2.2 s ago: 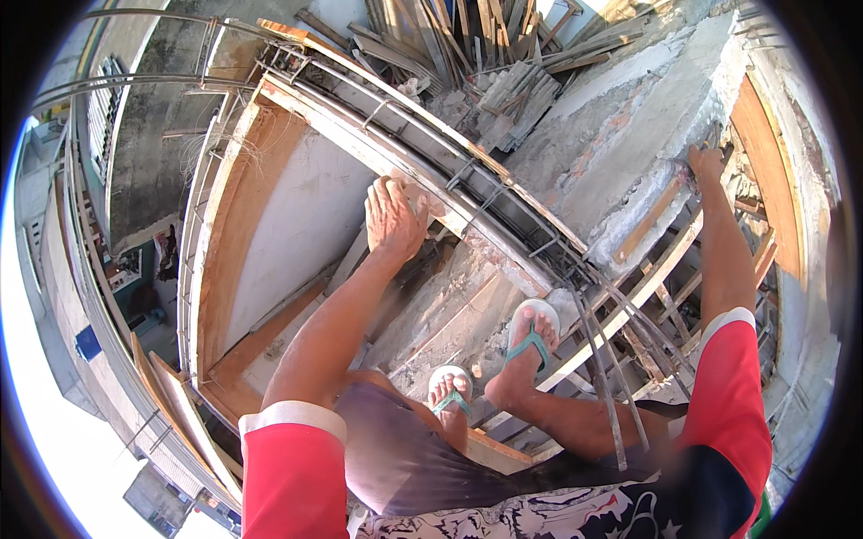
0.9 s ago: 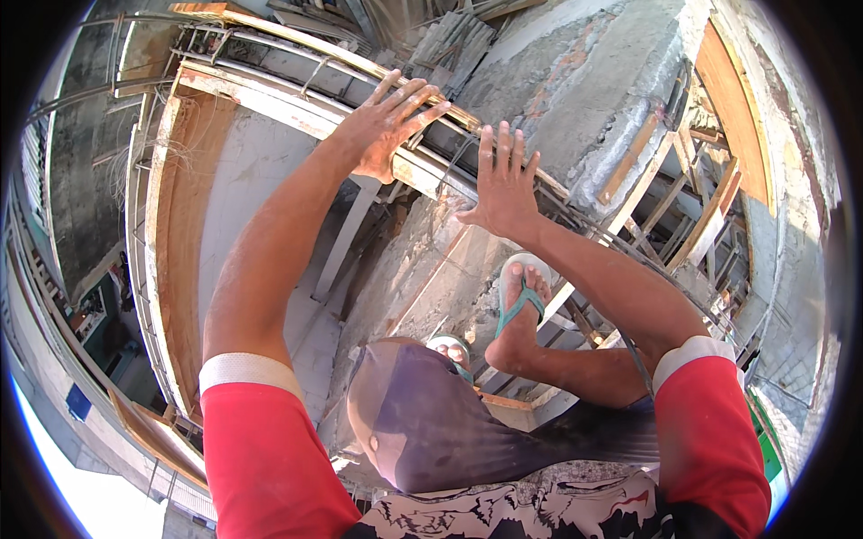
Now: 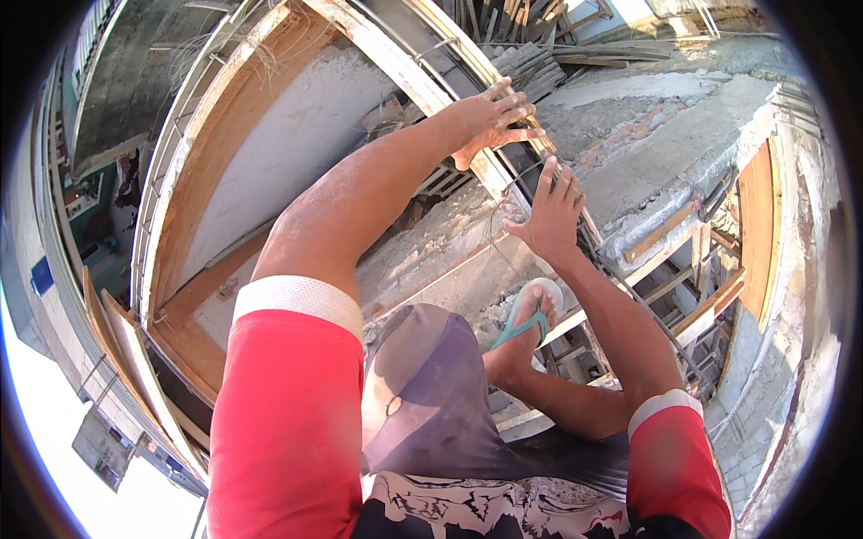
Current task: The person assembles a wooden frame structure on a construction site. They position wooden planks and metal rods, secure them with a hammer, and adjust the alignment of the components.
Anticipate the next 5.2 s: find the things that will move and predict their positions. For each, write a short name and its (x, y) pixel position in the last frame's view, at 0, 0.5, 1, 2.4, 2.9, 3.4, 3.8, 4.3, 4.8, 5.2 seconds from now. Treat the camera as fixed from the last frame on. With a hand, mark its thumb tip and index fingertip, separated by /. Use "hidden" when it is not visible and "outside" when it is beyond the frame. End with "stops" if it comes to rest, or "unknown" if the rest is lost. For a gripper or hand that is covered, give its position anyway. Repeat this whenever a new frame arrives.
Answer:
white-stained wooden plank: (429, 92) (442, 109) (442, 107) (456, 137) stops
left hand: (457, 169)/(542, 134) (466, 156)/(545, 132) (460, 161)/(542, 135) (450, 163)/(489, 143) (458, 158)/(505, 136) (468, 131)/(469, 140) (467, 130)/(466, 144) (469, 129)/(461, 146) (467, 130)/(467, 152) (469, 132)/(463, 146)
right hand: (512, 221)/(554, 160) (541, 193)/(563, 158) (516, 226)/(542, 194) (490, 232)/(516, 220) (533, 228)/(511, 228) (534, 233)/(510, 233) (529, 262)/(545, 251) (540, 261)/(548, 251) (533, 265)/(544, 253) (523, 256)/(555, 234)

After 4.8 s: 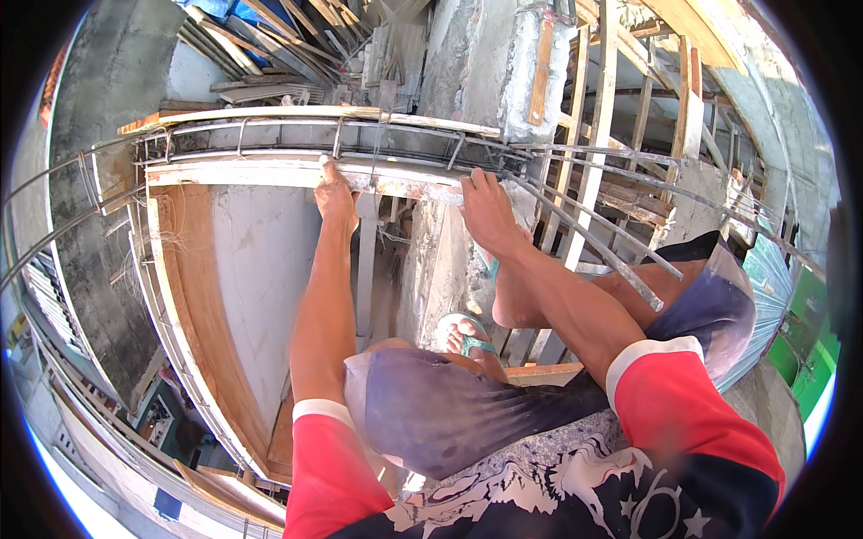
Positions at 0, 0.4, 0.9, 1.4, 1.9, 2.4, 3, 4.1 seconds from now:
white-stained wooden plank: (313, 172) (314, 170) (311, 167) (309, 166) (298, 165) stops
left hand: (322, 157)/(345, 169) (325, 157)/(340, 167) (338, 177)/(286, 170) (355, 191)/(361, 147) (359, 193)/(363, 149) (361, 191)/(365, 146) stops
right hand: (466, 202)/(466, 183) (457, 201)/(461, 160) (464, 203)/(465, 170) (459, 198)/(464, 167) (386, 190)/(390, 199) (375, 190)/(378, 196) (367, 192)/(369, 199) (401, 170)/(373, 149)

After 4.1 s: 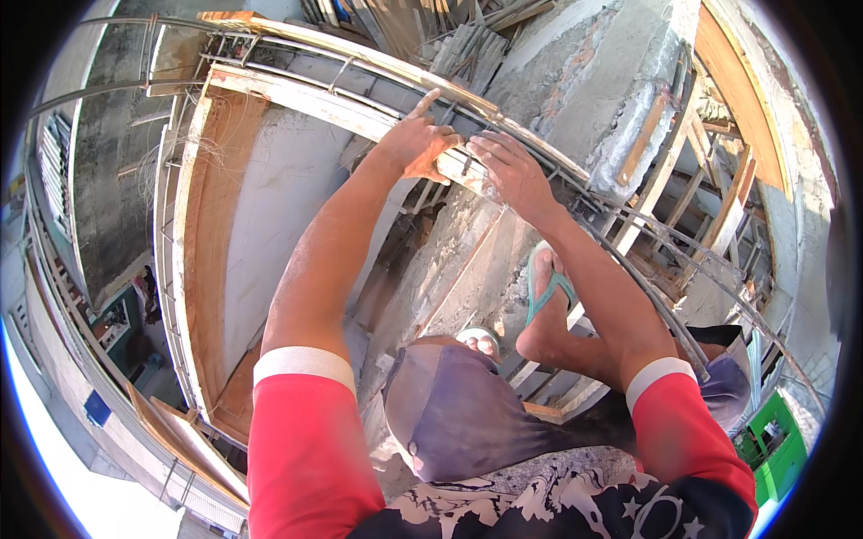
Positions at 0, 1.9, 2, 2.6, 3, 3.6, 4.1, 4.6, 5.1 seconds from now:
thin tie wire: (468, 159) (470, 166) (469, 166) (460, 173) (464, 173) (458, 176) (462, 172) stops
right hand: (486, 177)/(472, 146) (491, 172)/(487, 173) (492, 177)/(490, 176) (425, 212)/(433, 209) (496, 202)/(497, 200) (463, 233)/(462, 218) (506, 190)/(499, 192) (427, 184)/(435, 179) (504, 171)/(499, 183)

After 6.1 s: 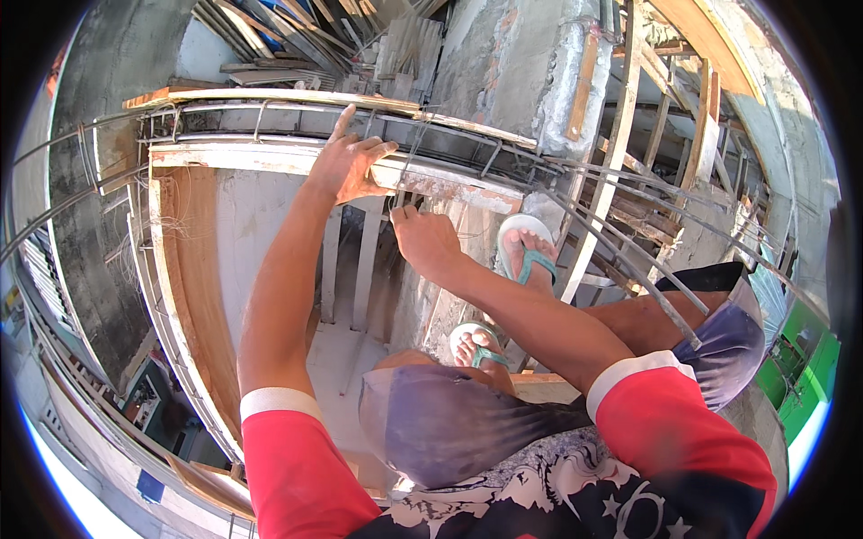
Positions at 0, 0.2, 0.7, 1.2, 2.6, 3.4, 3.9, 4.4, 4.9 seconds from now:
white-stained wooden plank: (321, 160) (319, 161) (298, 151) (309, 146) (302, 157) (293, 154) (288, 154) (293, 149) (291, 146)
thin tie wire: (402, 179) (405, 173) (415, 168) (434, 172) (411, 169) (420, 165) (416, 170) (412, 176) (412, 176)
left hand: (383, 194)/(394, 146) (384, 194)/(393, 148) (399, 193)/(397, 140) (430, 174)/(410, 148) (434, 183)/(409, 154) (436, 182)/(411, 155) (423, 188)/(399, 155) (341, 135)/(311, 168) (238, 201)/(255, 205)
right hand: (407, 226)/(408, 221) (448, 199)/(455, 195) (450, 160)/(458, 152) (451, 148)/(460, 129) (412, 142)/(418, 143) (432, 139)/(439, 143) (363, 95)/(357, 73) (365, 94)/(356, 81) (365, 95)/(354, 85)

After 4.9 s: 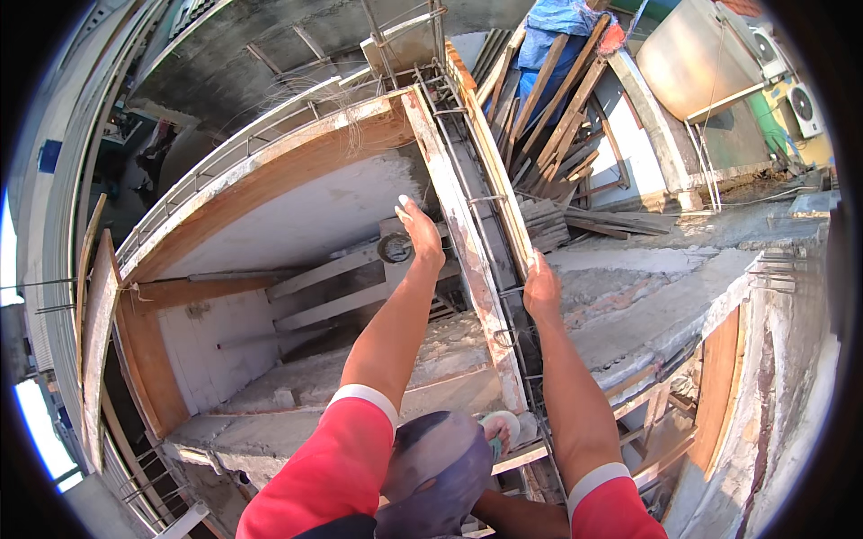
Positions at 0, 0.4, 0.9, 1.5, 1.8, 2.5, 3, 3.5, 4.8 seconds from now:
claw hammer with wooden handle: (634, 380) (634, 380) (634, 380) (634, 380) (634, 380) (634, 380) (634, 380) (634, 380) (512, 77)
white-stained wooden plank: (461, 222) (459, 228) (453, 228) (452, 232) (450, 247) (454, 236) (454, 235) (450, 243) (465, 232)
left hand: (400, 199)/(391, 210) (406, 158)/(396, 171) (428, 159)/(410, 169) (459, 183)/(423, 183) (460, 180)/(427, 185) (460, 182)/(422, 183) (462, 183)/(425, 184) (457, 183)/(417, 188) (470, 185)/(430, 186)
right hand: (530, 262)/(530, 248) (525, 263)/(529, 255) (528, 265)/(531, 256) (523, 265)/(526, 256) (572, 262)/(575, 254) (670, 361)/(675, 378) (680, 344)/(685, 358) (664, 357)/(675, 371) (534, 99)/(532, 85)

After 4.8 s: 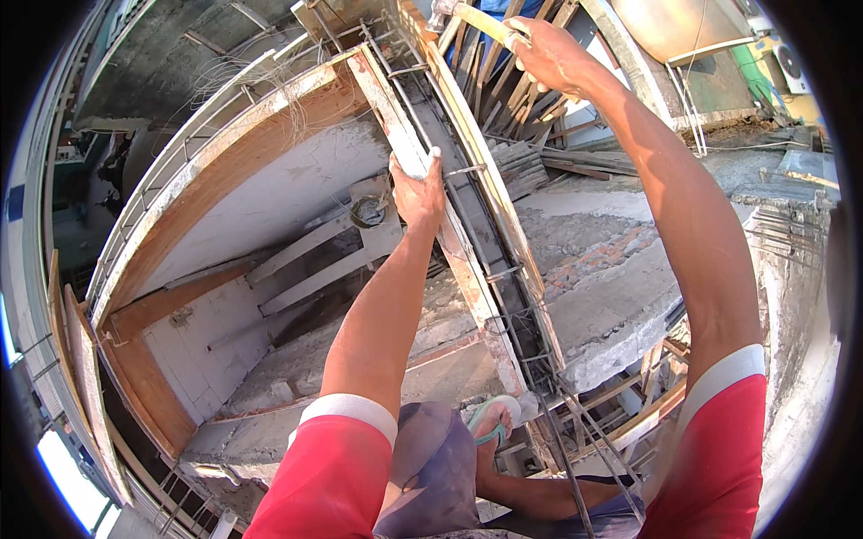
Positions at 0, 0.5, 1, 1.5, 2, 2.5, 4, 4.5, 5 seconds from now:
claw hammer with wooden handle: (485, 24) (455, 25) (488, 16) (449, 64) (426, 42) (422, 109) (398, 94) (350, 120) (315, 135)
right hand: (515, 50)/(511, 33) (509, 40)/(518, 49) (509, 34)/(525, 39) (521, 68)/(489, 48) (499, 41)/(454, 36) (498, 86)/(450, 84) (466, 100)/(422, 91) (405, 123)/(384, 117) (398, 125)/(367, 115)

